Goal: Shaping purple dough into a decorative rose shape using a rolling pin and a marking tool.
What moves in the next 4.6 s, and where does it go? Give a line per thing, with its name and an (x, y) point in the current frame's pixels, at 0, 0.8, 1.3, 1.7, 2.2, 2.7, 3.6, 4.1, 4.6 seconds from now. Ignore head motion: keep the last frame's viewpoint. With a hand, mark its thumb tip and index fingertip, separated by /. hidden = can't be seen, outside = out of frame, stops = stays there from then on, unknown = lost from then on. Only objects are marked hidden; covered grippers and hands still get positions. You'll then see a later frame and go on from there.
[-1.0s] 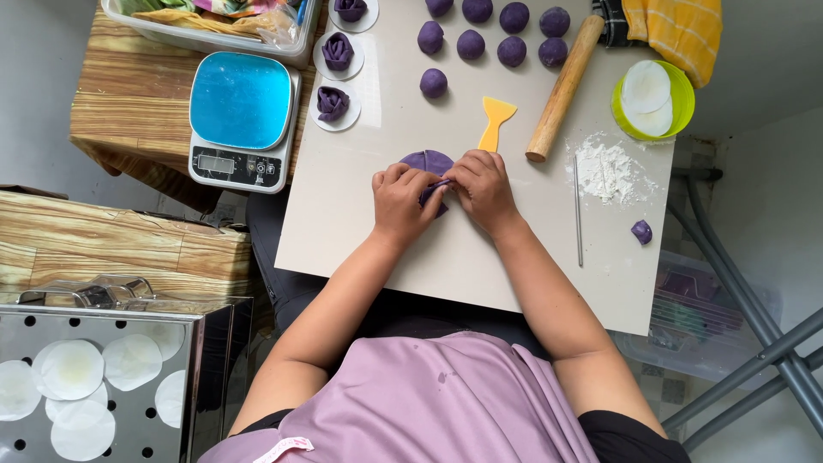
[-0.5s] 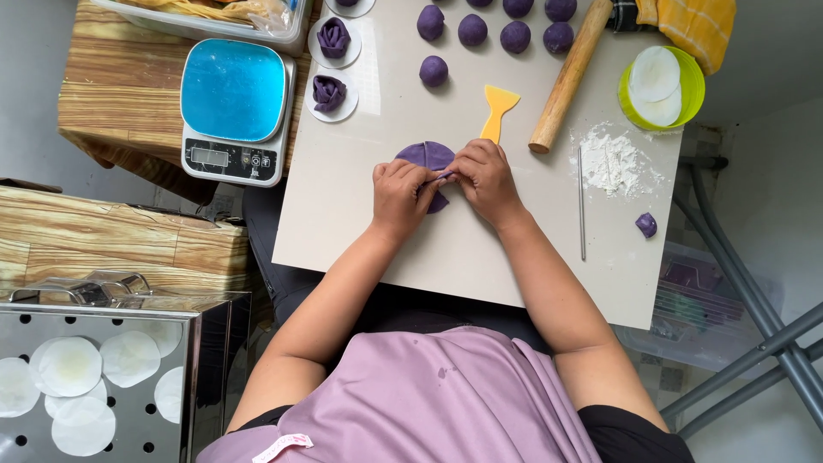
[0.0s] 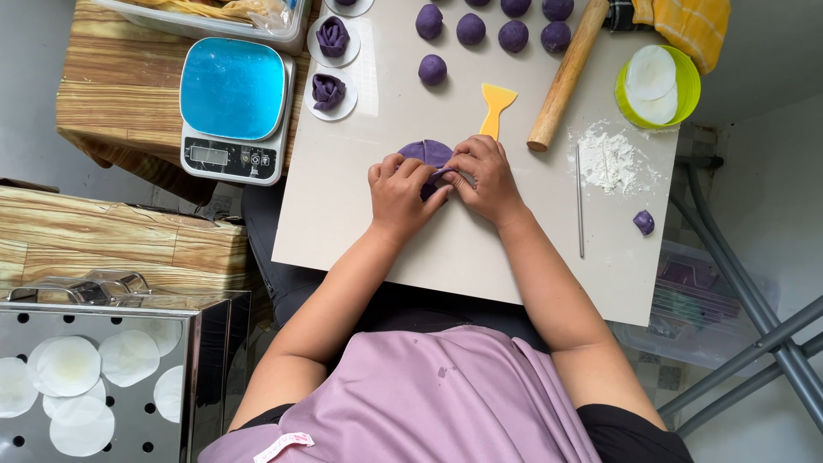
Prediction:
left hand: (445, 185)/(433, 176) (440, 186)/(430, 176) (434, 186)/(428, 179) stops

